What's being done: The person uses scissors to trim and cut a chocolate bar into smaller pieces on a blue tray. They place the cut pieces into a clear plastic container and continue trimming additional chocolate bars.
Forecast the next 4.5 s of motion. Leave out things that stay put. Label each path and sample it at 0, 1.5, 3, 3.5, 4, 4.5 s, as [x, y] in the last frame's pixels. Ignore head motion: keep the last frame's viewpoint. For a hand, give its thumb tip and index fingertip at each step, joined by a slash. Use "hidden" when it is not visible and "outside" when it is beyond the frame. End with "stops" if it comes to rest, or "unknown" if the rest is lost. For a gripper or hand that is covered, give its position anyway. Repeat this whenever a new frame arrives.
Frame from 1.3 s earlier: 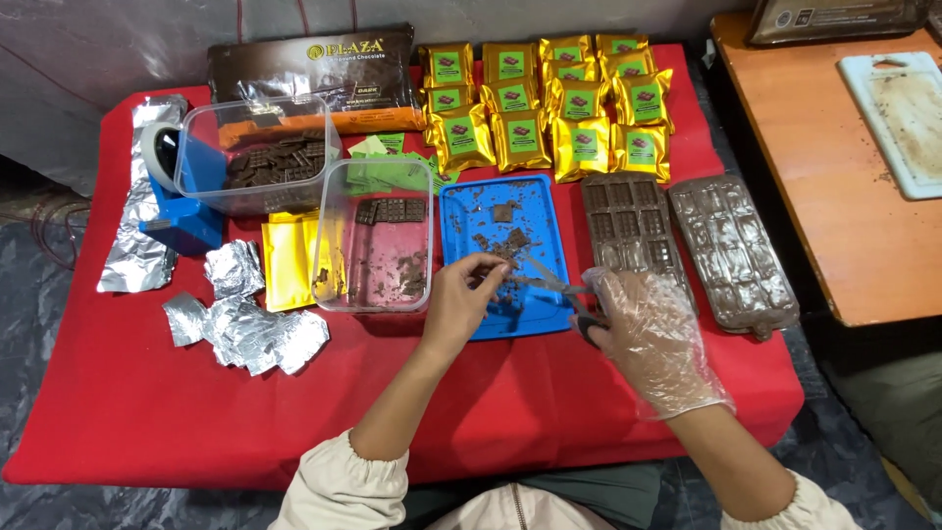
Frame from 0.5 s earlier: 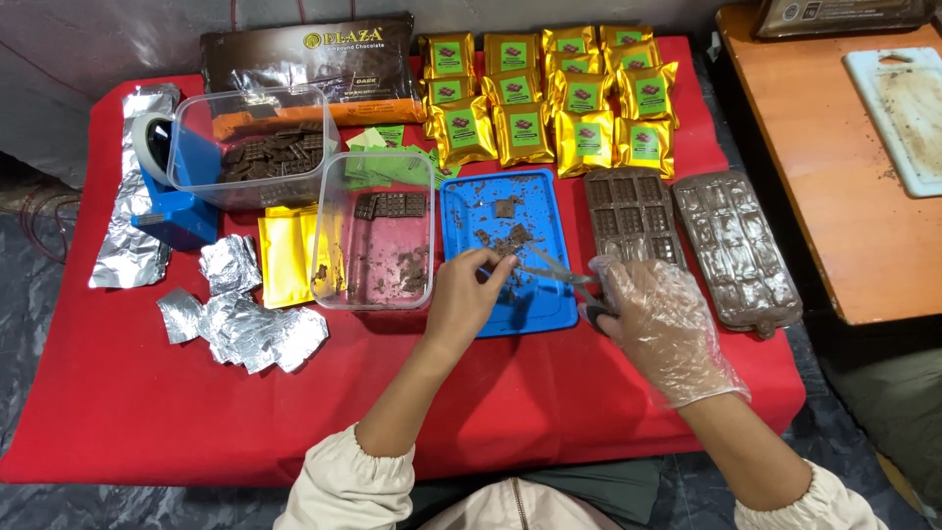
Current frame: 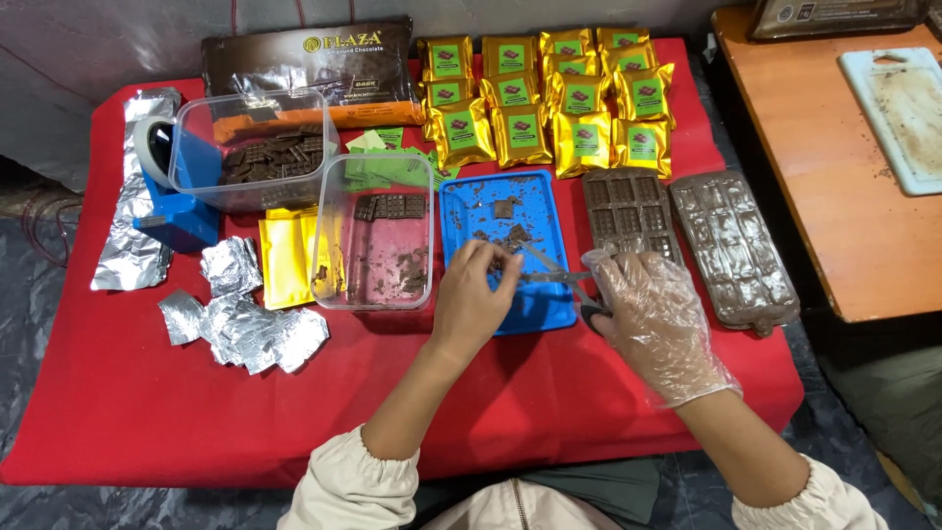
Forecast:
black-handled scissors: [570, 280] [541, 305] [538, 319] stops
brown silicone chocolate mold, partly emptied: [631, 234] [631, 234] [626, 244] [631, 246] [563, 206] [524, 217]
left hand: [520, 258]/[508, 271] [502, 267]/[487, 274] [515, 247]/[498, 258] [519, 250]/[503, 266] [488, 222]/[503, 212] [503, 219]/[509, 205]
right hand: [595, 321]/[597, 263] [529, 353]/[568, 321] [631, 249]/[681, 216] [651, 237]/[670, 237] [588, 193]/[598, 184] [564, 186]/[557, 190]

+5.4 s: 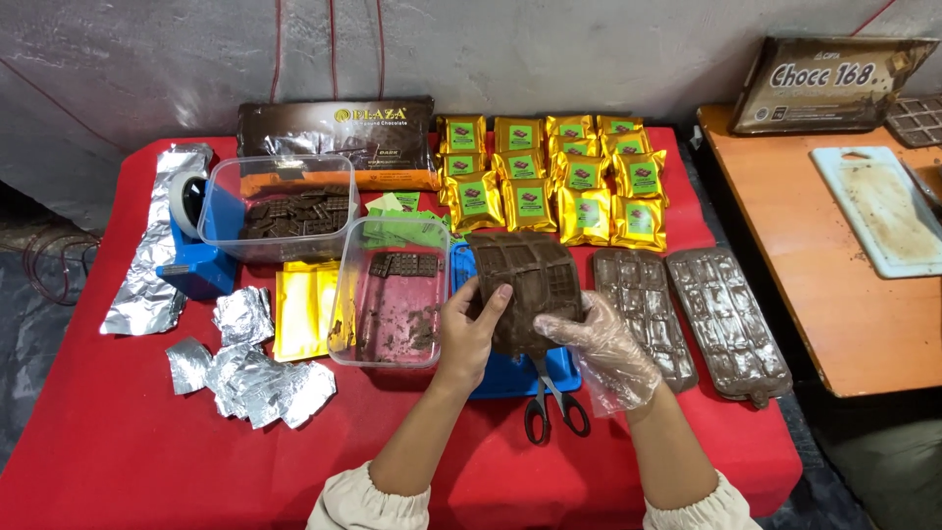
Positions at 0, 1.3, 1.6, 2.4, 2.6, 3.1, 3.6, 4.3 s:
brown silicone chocolate mold, partly emptied: [527, 290] [536, 295] [533, 299] [508, 267] [509, 268] [525, 284] [579, 303] [641, 324]
small chocolate bar: hidden hidden hidden hidden hidden [604, 269] [618, 277] [637, 298]
left hand: [511, 286]/[510, 274] [506, 290]/[509, 278] [515, 289]/[516, 276] [527, 296]/[523, 286] [527, 296]/[522, 280] [511, 288]/[512, 273] [529, 304]/[526, 291] [509, 295]/[510, 293]
right hand: [512, 327]/[520, 302] [518, 326]/[528, 298] [569, 296]/[574, 267] [533, 290]/[546, 276] [533, 292]/[546, 277] [604, 275]/[608, 270] [608, 271]/[617, 262] [627, 289]/[632, 277]

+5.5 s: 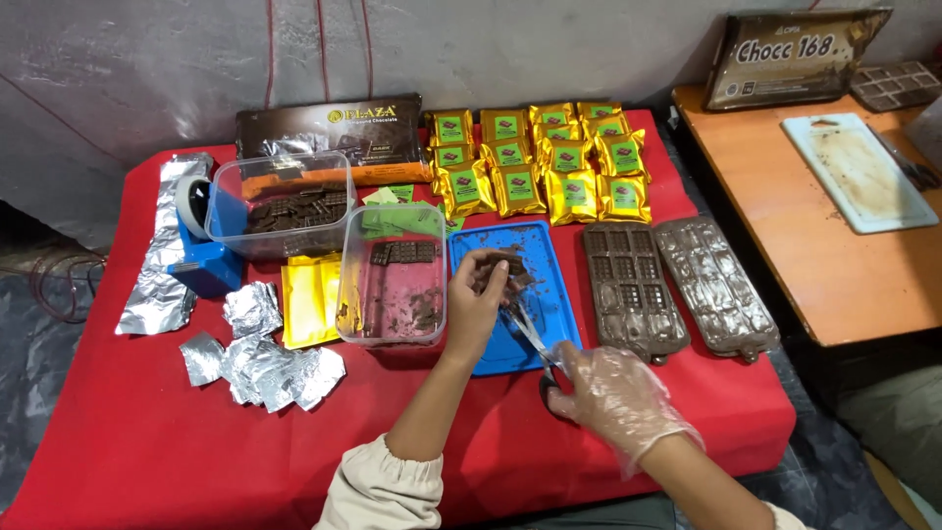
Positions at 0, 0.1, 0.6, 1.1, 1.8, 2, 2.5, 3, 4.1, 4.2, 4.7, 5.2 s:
black-handled scissors: [543, 353] [551, 355] [564, 288] [541, 297] stops
small chocolate bar: [500, 265] [502, 264] [506, 239] [500, 242] [508, 248] stops
left hand: [505, 263]/[506, 258] [505, 262]/[504, 259] [512, 232]/[509, 235] [504, 240]/[500, 247] [511, 246]/[503, 253] [508, 247]/[506, 255] [511, 247]/[508, 253] [510, 245]/[507, 251] [505, 247]/[504, 251] [509, 248]/[506, 251] stops
right hand: [554, 393]/[563, 359] [567, 391]/[572, 360] [539, 295]/[537, 278] [521, 318]/[522, 311] [517, 316]/[515, 306] [511, 312]/[516, 304] stops

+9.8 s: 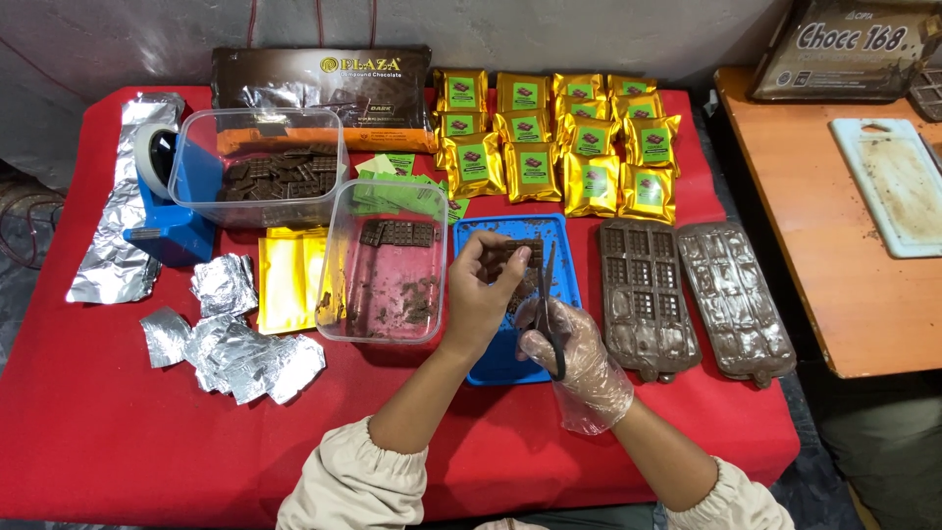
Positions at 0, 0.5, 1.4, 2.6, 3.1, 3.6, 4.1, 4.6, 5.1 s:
black-handled scissors: [546, 311] [547, 310] [546, 306] [589, 282] [547, 303] stops
small chocolate bar: [517, 255] [517, 255] [517, 254] [544, 272] [523, 248] [528, 251] [529, 251] [529, 251] [512, 243]
left hand: [521, 249]/[516, 252] [523, 250]/[518, 252] [526, 251]/[520, 252] [554, 279]/[551, 277] [524, 246]/[523, 247] [531, 251]/[526, 252] [534, 253]/[526, 253] [534, 252]/[526, 255] [515, 245]/[518, 243]
right hand: [514, 337]/[517, 325] [518, 339]/[518, 325] [516, 331]/[526, 326] [555, 291]/[555, 287] [517, 326]/[519, 313] [516, 330]/[518, 323] [514, 325]/[521, 324] [512, 323]/[524, 325] [516, 324]/[529, 325]

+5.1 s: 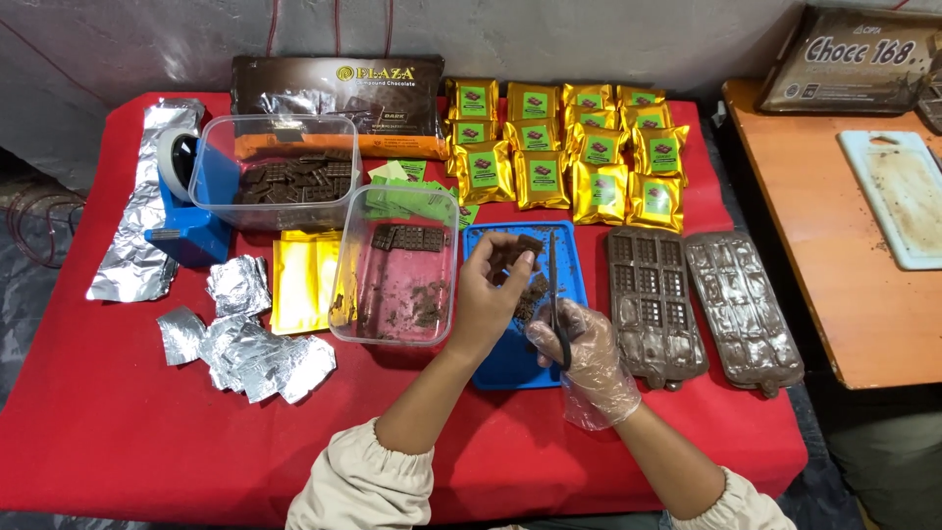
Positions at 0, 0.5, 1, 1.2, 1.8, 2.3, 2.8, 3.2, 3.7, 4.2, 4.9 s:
left hand: [526, 251]/[528, 248] [539, 264]/[540, 267] [539, 265]/[538, 268] [539, 266]/[536, 269] [542, 268]/[536, 268] [530, 257]/[527, 251] [541, 253]/[541, 244] [545, 259]/[535, 242] [548, 264]/[537, 241] [544, 263]/[535, 243] [535, 256]/[535, 251]

